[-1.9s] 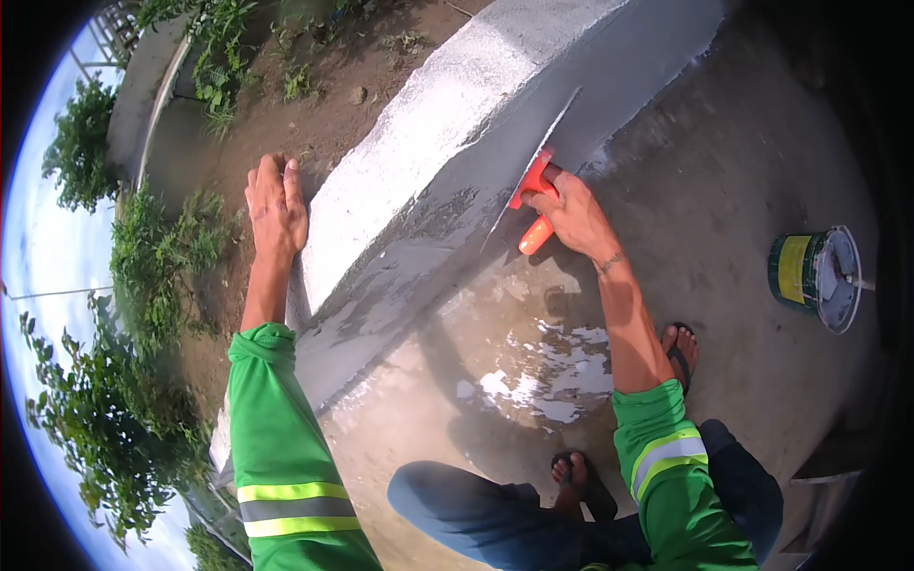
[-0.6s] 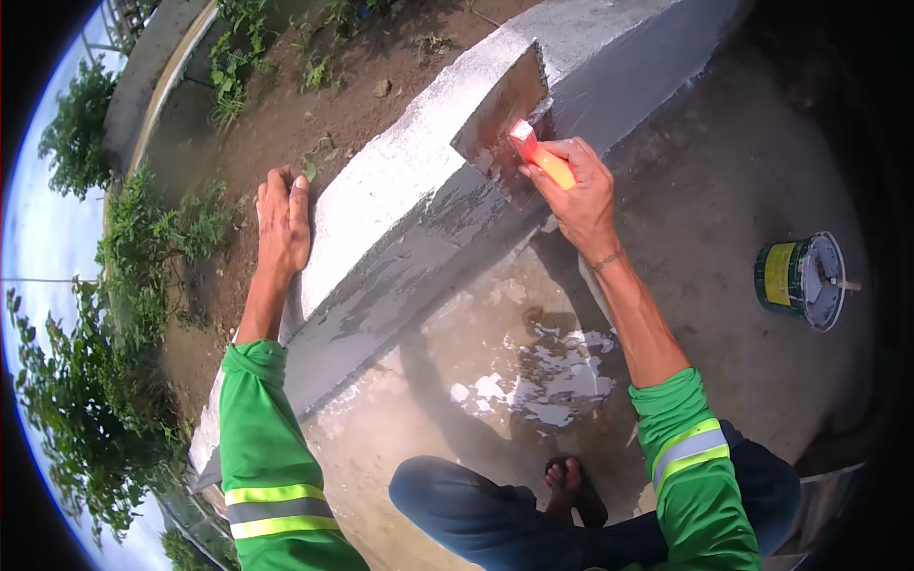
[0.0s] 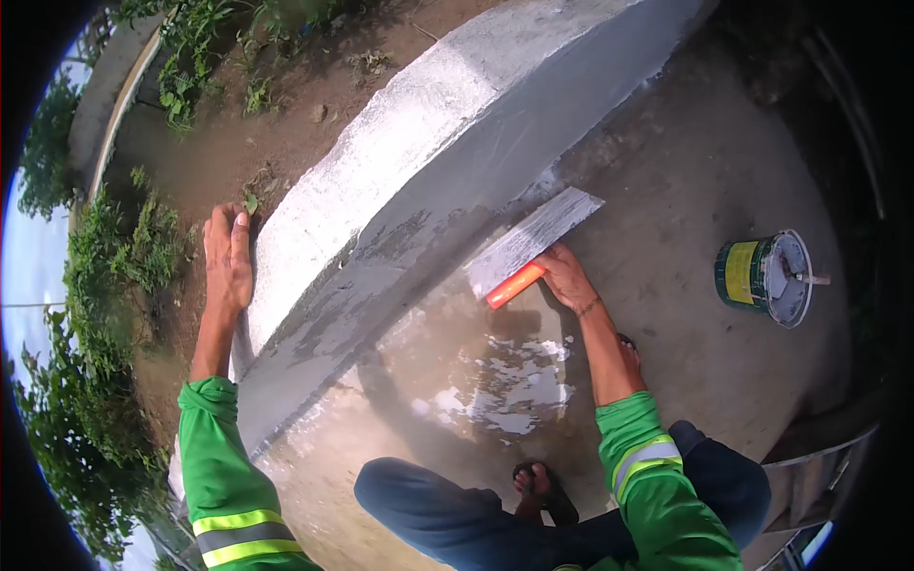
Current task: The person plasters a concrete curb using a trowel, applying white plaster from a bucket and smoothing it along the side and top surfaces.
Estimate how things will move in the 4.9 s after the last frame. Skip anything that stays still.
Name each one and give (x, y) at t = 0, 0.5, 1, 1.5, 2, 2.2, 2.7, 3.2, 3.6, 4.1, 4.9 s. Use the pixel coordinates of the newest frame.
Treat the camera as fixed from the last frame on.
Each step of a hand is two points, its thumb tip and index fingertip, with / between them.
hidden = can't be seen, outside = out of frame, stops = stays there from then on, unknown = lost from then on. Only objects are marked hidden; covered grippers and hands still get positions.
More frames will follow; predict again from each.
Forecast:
metal trowel with orange handle: (531, 251) (525, 222) (519, 198) (343, 296) (556, 242) (557, 210) (559, 175) (494, 172) (320, 310) (568, 194) (588, 145)
left hand: (240, 218)/(239, 217) (239, 221)/(241, 223) (245, 218)/(247, 220) (252, 214)/(252, 213) (233, 226)/(238, 228) (228, 238)/(232, 241) (230, 230)/(238, 233) (238, 216)/(253, 219) (242, 213)/(259, 213) (233, 217)/(246, 224) (228, 226)/(237, 240)
right hand: (532, 254)/(524, 238) (533, 211)/(524, 206) (523, 194)/(523, 195) (374, 325)/(376, 307) (571, 240)/(559, 249) (574, 201)/(563, 211) (567, 165)/(561, 185) (496, 180)/(500, 188) (351, 326)/(372, 315) (587, 184)/(575, 197) (599, 133)/(595, 151)

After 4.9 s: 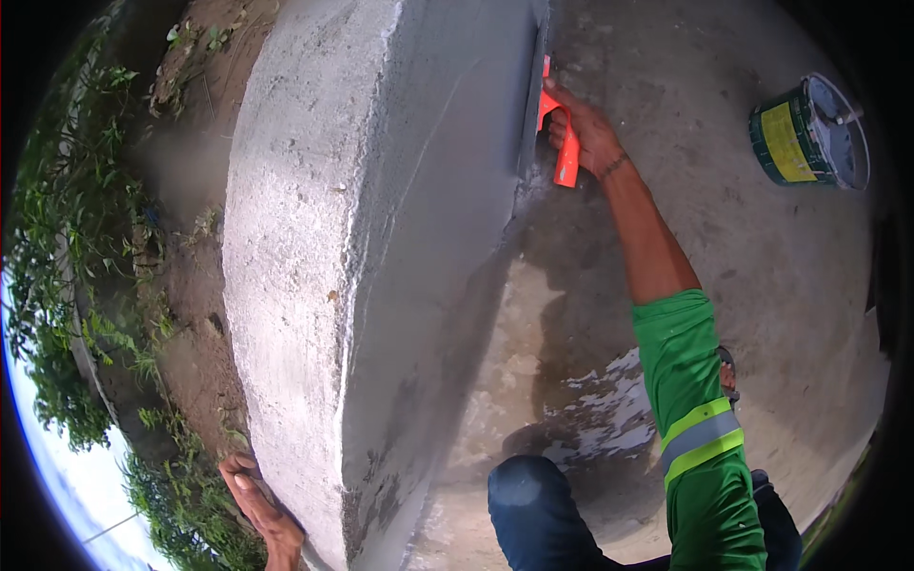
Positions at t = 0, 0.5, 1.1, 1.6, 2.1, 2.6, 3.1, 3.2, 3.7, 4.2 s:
metal trowel with orange handle: (544, 103) (473, 153) (473, 397) (506, 227) (384, 528) (382, 538) (465, 356) (431, 404) (398, 433) (360, 467)
left hand: (234, 477)/(255, 469) (233, 473)/(255, 462) (229, 465)/(250, 450) (232, 469)/(256, 461) (229, 457)/(255, 447) (227, 451)/(254, 439) (222, 461)/(250, 445) (224, 455)/(253, 442) (222, 470)/(251, 445) (216, 462)/(250, 448)
right hand: (548, 82)/(556, 105) (486, 166)/(504, 172) (488, 425)/(503, 407) (518, 218)/(524, 235) (413, 528)/(427, 512) (403, 527)/(412, 520) (469, 368)/(478, 363) (439, 422)/(449, 409) (424, 457)/(451, 440) (406, 458)/(420, 451)

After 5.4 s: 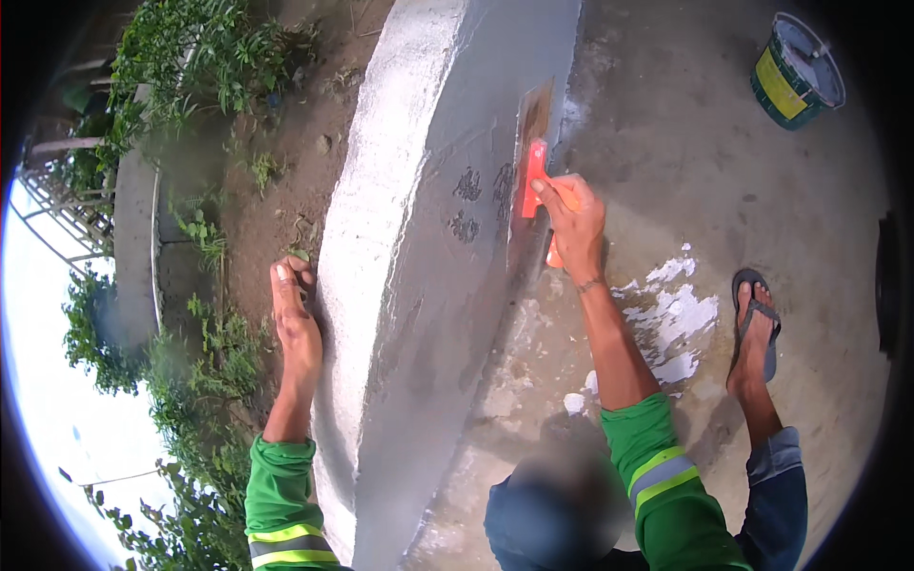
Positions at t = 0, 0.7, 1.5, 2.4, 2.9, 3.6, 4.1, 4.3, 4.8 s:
metal trowel with orange handle: (534, 178) (591, 174) (568, 99) (571, 191) (561, 149) (409, 418) (453, 174) (403, 402) (574, 243)
left hand: (273, 275)/(305, 275) (282, 269)/(308, 279) (288, 277)/(310, 292) (290, 265)/(313, 281) (282, 273)/(311, 288) (286, 266)/(318, 272) (290, 259)/(322, 265) (297, 259)/(326, 259) (324, 251)/(343, 251)
right hand: (539, 189)/(549, 194) (592, 176)/(595, 192) (569, 89)/(577, 108) (571, 193)/(572, 207) (565, 138)/(571, 153) (446, 405)/(459, 385) (472, 219)/(490, 206) (444, 396)/(453, 378) (603, 259)/(605, 235)

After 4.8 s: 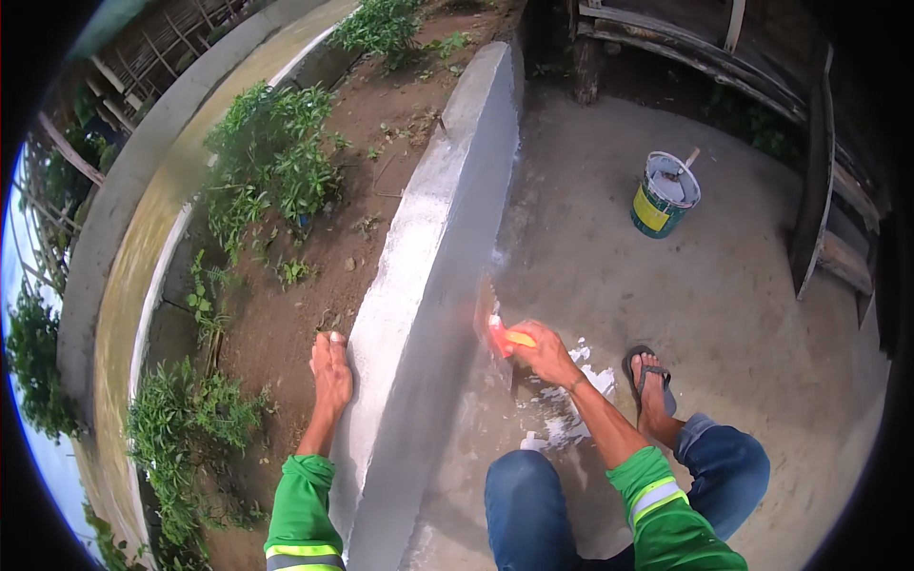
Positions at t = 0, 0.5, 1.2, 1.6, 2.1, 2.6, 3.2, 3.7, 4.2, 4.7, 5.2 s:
metal trowel with orange handle: (496, 335) (525, 133) (478, 169) (421, 327) (513, 348) (608, 203) (550, 140) (521, 112) (516, 121) (506, 151) (476, 221)
left hand: (334, 337)/(340, 343) (327, 356)/(329, 369) (324, 352)/(328, 364) (327, 337)/(328, 338) (327, 331)/(329, 334) (335, 332)/(337, 333) (318, 366)/(321, 377) (300, 416)/(281, 414) (300, 425)/(278, 421) (320, 373)/(305, 380) (326, 340)/(323, 348)
right hand: (514, 341)/(514, 330) (536, 140)/(531, 129) (498, 175)/(487, 168) (450, 341)/(439, 330) (523, 374)/(522, 362) (614, 229)/(612, 222) (560, 143)/(553, 134) (527, 116)/(519, 112) (523, 127)/(515, 125) (514, 159)/(508, 154) (491, 232)/(483, 226)

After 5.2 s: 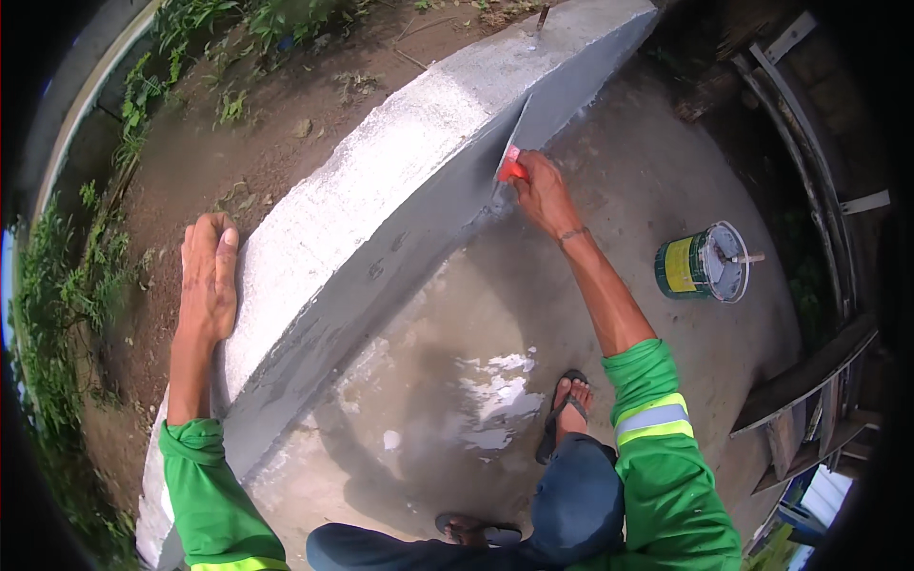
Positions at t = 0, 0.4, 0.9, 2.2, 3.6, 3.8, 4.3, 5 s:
metal trowel with orange handle: (510, 157) (373, 283) (610, 114) (607, 72) (464, 334) (446, 323) (426, 288) (590, 364)
left hand: (228, 232)/(227, 235) (239, 225)/(238, 225) (236, 233)/(235, 237) (219, 247)/(213, 260) (252, 218)/(246, 221) (253, 215)/(247, 217) (253, 223)/(244, 229) (248, 215)/(237, 216)
right hand: (520, 180)/(516, 168) (403, 300)/(400, 287) (617, 130)/(614, 114) (614, 82)/(612, 70) (470, 348)/(460, 325) (449, 331)/(443, 312) (432, 284)/(429, 280) (599, 362)/(590, 359)

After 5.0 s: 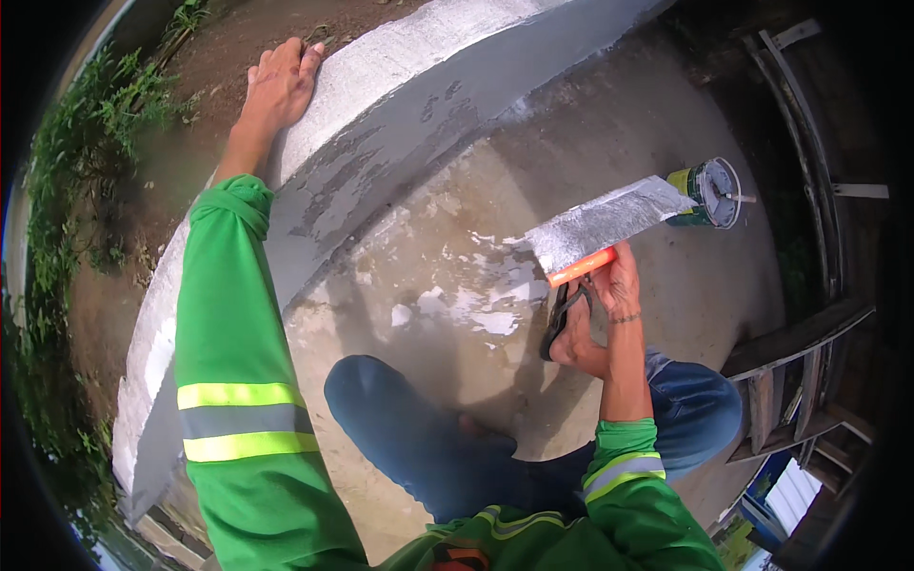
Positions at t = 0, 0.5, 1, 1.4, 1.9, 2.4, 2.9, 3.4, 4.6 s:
metal trowel with orange handle: (603, 231) (539, 262) (552, 249) (463, 342) (501, 298) (572, 252) (431, 352) (487, 300) (585, 281)
left hand: (321, 55)/(302, 62) (313, 49)/(298, 52) (288, 61)/(295, 35) (311, 44)/(295, 47) (298, 45)/(288, 41) (296, 42)/(280, 49) (298, 43)/(284, 41) (315, 39)/(297, 49) (303, 35)/(287, 36)
right hand: (611, 229)/(603, 228) (534, 269)/(542, 270) (553, 265)/(560, 259) (474, 344)/(479, 333) (513, 306)/(523, 304) (565, 259)/(576, 258) (445, 353)/(446, 345) (506, 303)/(514, 296) (595, 303)/(600, 299)

